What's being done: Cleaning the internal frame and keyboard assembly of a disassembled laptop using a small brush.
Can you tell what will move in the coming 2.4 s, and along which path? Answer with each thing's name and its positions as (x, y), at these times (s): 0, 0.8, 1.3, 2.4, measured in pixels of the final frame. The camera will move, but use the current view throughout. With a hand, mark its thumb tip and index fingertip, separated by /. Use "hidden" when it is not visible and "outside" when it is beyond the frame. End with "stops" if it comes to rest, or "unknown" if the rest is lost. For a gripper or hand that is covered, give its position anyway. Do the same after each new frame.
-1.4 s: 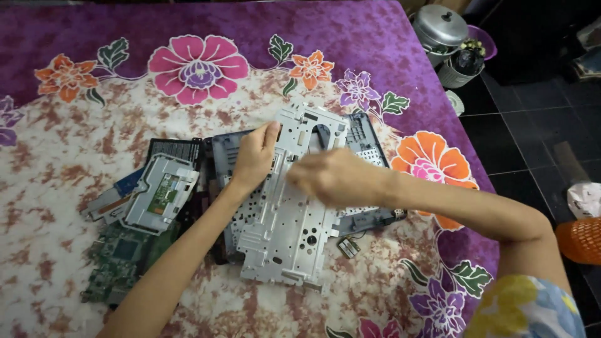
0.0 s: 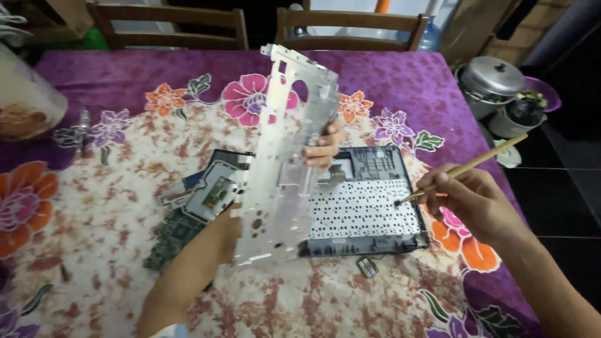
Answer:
silver metal laptop frame plate: (285, 158) (317, 155) (362, 183) (346, 179)
small wooden-handled brush: (462, 169) (389, 165) (414, 155) (302, 170)
left hand: (313, 123)/(328, 130) (308, 140)/(316, 91) (290, 162)/(308, 161) (263, 154)/(293, 167)
right hand: (437, 179)/(419, 187) (352, 150)/(367, 158) (384, 155)/(400, 150) (280, 188)/(278, 189)

